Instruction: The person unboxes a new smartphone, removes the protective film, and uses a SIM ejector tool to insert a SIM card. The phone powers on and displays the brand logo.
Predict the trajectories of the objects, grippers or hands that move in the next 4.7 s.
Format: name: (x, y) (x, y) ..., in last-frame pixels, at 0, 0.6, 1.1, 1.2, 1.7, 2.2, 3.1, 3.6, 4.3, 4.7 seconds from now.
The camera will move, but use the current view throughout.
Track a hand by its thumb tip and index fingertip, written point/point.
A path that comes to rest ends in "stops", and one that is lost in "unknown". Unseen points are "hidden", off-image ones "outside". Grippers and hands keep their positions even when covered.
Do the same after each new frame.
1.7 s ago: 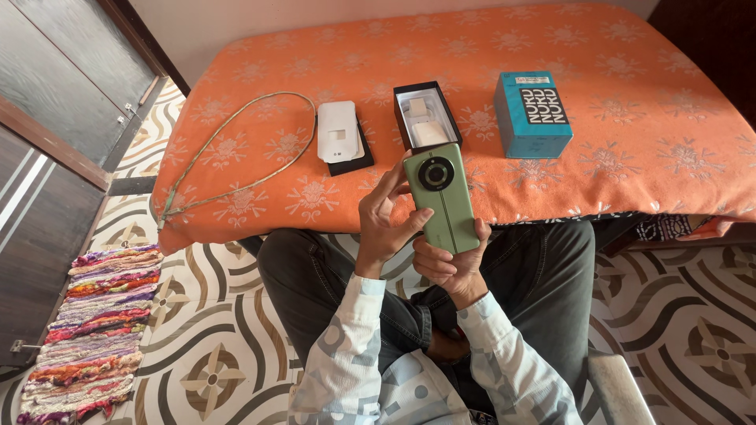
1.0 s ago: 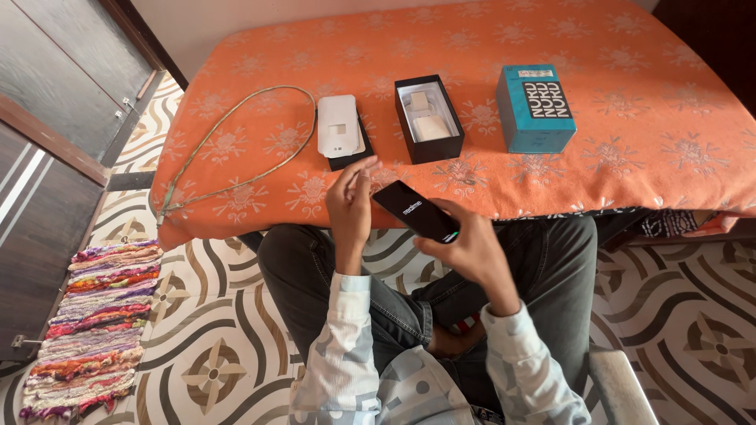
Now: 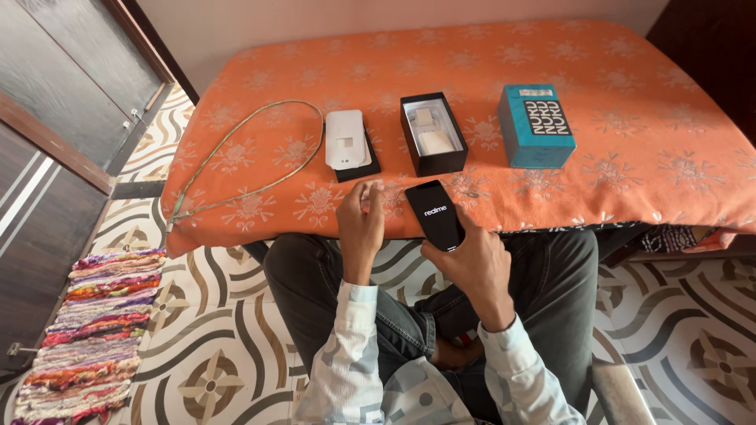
green smartphone: (436, 216) (476, 198) (454, 204) (446, 211) (443, 211) (443, 214) (433, 208) (421, 201) (413, 191) (418, 187)
left hand: (379, 184)/(380, 183) (427, 217)/(425, 199) (426, 214)/(423, 206) (419, 209)/(417, 203) (407, 206)/(403, 195) (408, 206)/(403, 200) (391, 187)/(415, 185) (391, 189)/(429, 177) (362, 187)/(368, 168) (405, 197)/(374, 164)
right hand: (424, 251)/(457, 205) (468, 231)/(488, 195) (445, 234)/(471, 194) (436, 238)/(464, 198) (431, 244)/(467, 201) (430, 245)/(467, 205) (422, 243)/(455, 190) (412, 238)/(465, 189) (442, 220)/(477, 183) (458, 208)/(483, 180)

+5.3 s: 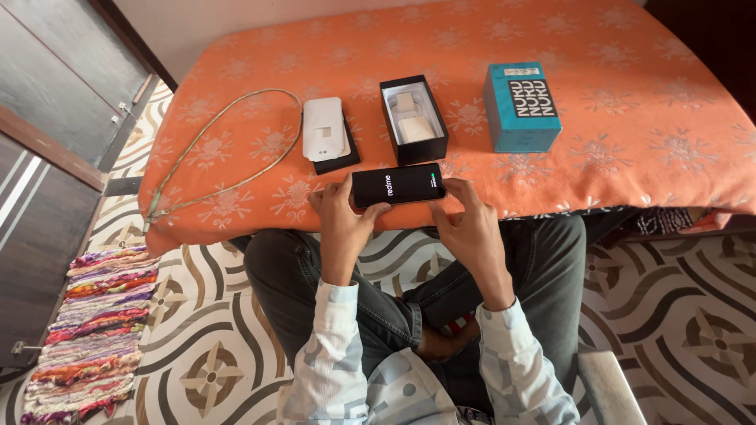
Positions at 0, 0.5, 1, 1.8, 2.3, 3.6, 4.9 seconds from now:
metal SIM ejector pin: hidden hidden (455, 178) (427, 198) (423, 203) (433, 204) hidden
left hand: (391, 208)/(350, 176) (391, 206)/(351, 178) (390, 193)/(371, 168) (413, 195)/(420, 192) (412, 199)/(423, 198) (420, 203)/(430, 204) (386, 191)/(372, 178)
right hand: (436, 204)/(450, 181) (461, 181)/(468, 167) (459, 180)/(466, 179) (439, 204)/(434, 190) (431, 211)/(430, 201) (440, 203)/(442, 200) (479, 179)/(480, 170)

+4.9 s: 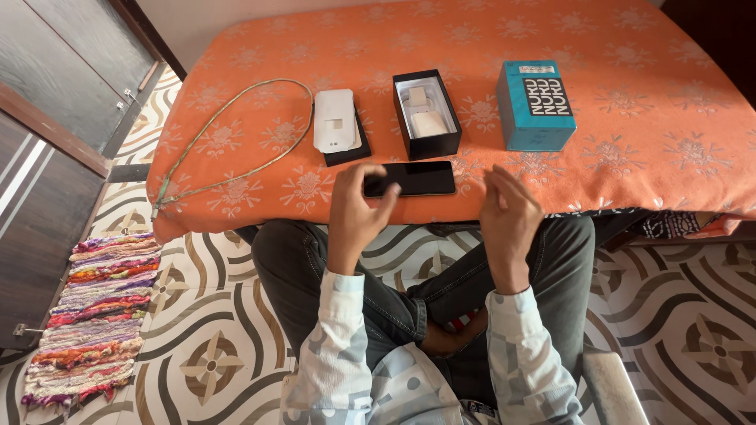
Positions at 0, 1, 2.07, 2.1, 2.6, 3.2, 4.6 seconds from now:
left hand: (394, 187)/(380, 174) (405, 207)/(376, 153) (407, 206)/(375, 155) (407, 206)/(374, 156) (406, 209)/(379, 159) (403, 210)/(388, 164) (447, 199)/(430, 162)
right hand: (489, 178)/(490, 169) (440, 187)/(466, 150) (527, 174)/(544, 155) (537, 175)/(559, 154) (427, 211)/(439, 152) (413, 212)/(412, 161) (496, 170)/(501, 169)

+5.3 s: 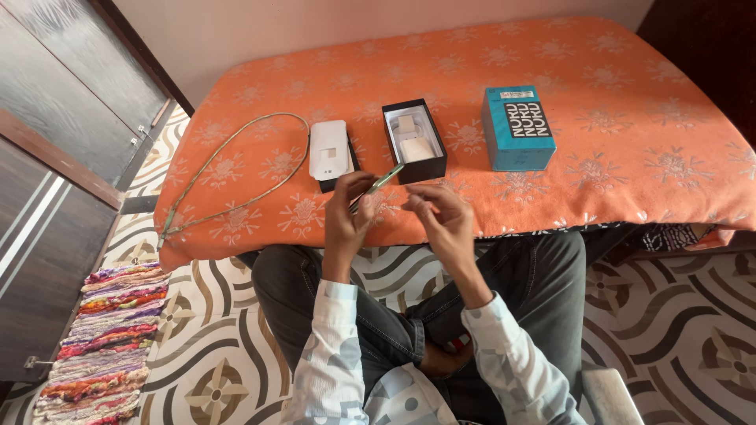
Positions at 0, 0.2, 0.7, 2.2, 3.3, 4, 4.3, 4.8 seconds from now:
green smartphone: (376, 189) (387, 194) (384, 216) (389, 223) stops
metal SIM ejector pin: (408, 201) (395, 198) (403, 218) (414, 224) stops
left hand: (370, 189)/(369, 175) (386, 209)/(374, 183) (408, 222)/(397, 192) (407, 234)/(393, 206) (412, 235)/(393, 209) stops
right hand: (415, 199)/(410, 188) (402, 200)/(397, 194) (418, 215)/(419, 211) (425, 221)/(433, 215) (427, 223)/(433, 230) (426, 227)/(431, 229) stops

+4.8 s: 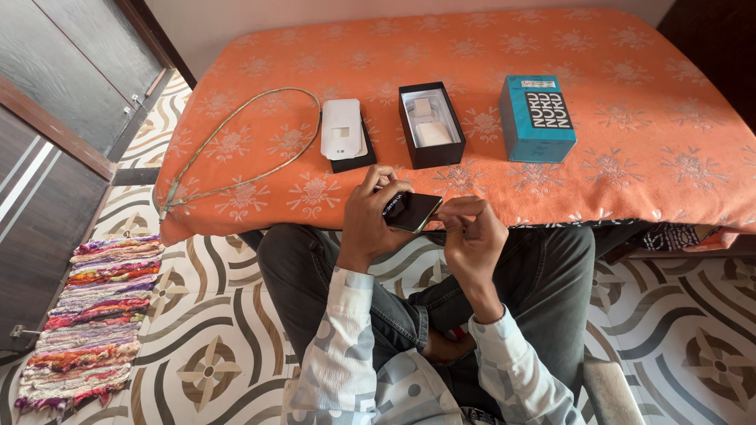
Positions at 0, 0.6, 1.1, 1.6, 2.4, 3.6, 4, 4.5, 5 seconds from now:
green smartphone: (409, 210) (408, 212) (410, 211) (411, 213) (410, 213) (408, 212) (399, 213) (405, 288) (431, 299)
metal SIM ejector pin: (433, 214) (432, 218) (436, 215) (435, 219) (434, 221) (436, 215) (448, 209) (463, 251) (467, 249)
left hand: (428, 222)/(409, 195) (429, 222)/(409, 195) (432, 224)/(412, 196) (430, 222)/(411, 196) (430, 223)/(411, 197) (431, 224)/(411, 197) (419, 218)/(406, 190) (425, 312)/(445, 245) (462, 274)/(469, 265)
right hand: (444, 211)/(450, 211) (440, 215)/(447, 216) (446, 208)/(453, 209) (449, 208)/(449, 218) (448, 212)/(447, 218) (443, 218)/(450, 216) (461, 208)/(457, 209) (483, 247)/(474, 245) (487, 263)/(490, 267)

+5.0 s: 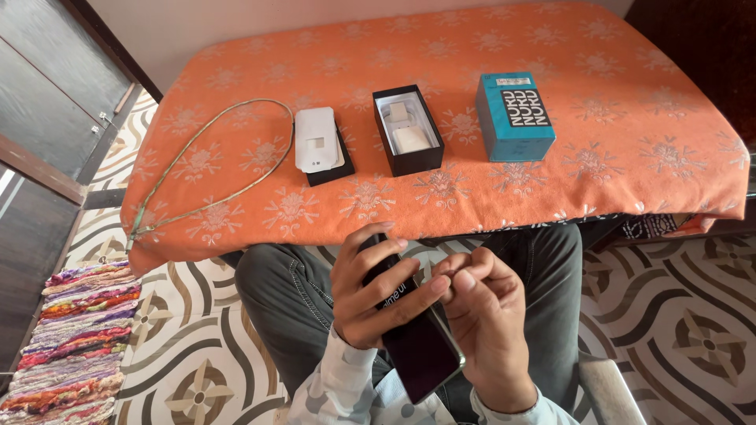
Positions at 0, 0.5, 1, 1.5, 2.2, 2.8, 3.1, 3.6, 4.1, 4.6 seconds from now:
green smartphone: (410, 321) (372, 273) (379, 251) (415, 284) (418, 284) (407, 282) (407, 282) (402, 251) (403, 232) (400, 223)
metal SIM ejector pin: (447, 261) (451, 258) (455, 255) (474, 288) (455, 299) (452, 298) (453, 299) (458, 238) (444, 210) (443, 208)
left hand: (441, 291)/(447, 282) (326, 284)/(396, 240) (326, 216)/(410, 211) (441, 295)/(450, 240) (438, 287)/(438, 226) (439, 294)/(414, 218) (442, 294)/(411, 216) (428, 259)/(398, 203) (424, 235)/(393, 200) (421, 224)/(396, 199)
right hand: (467, 276)/(470, 280) (467, 274)/(478, 278) (479, 258)/(487, 258) (491, 286)/(497, 284) (458, 295)/(486, 301) (453, 309)/(478, 305) (455, 305)/(481, 309) (471, 247)/(489, 251) (462, 216)/(467, 214) (453, 205)/(456, 202)

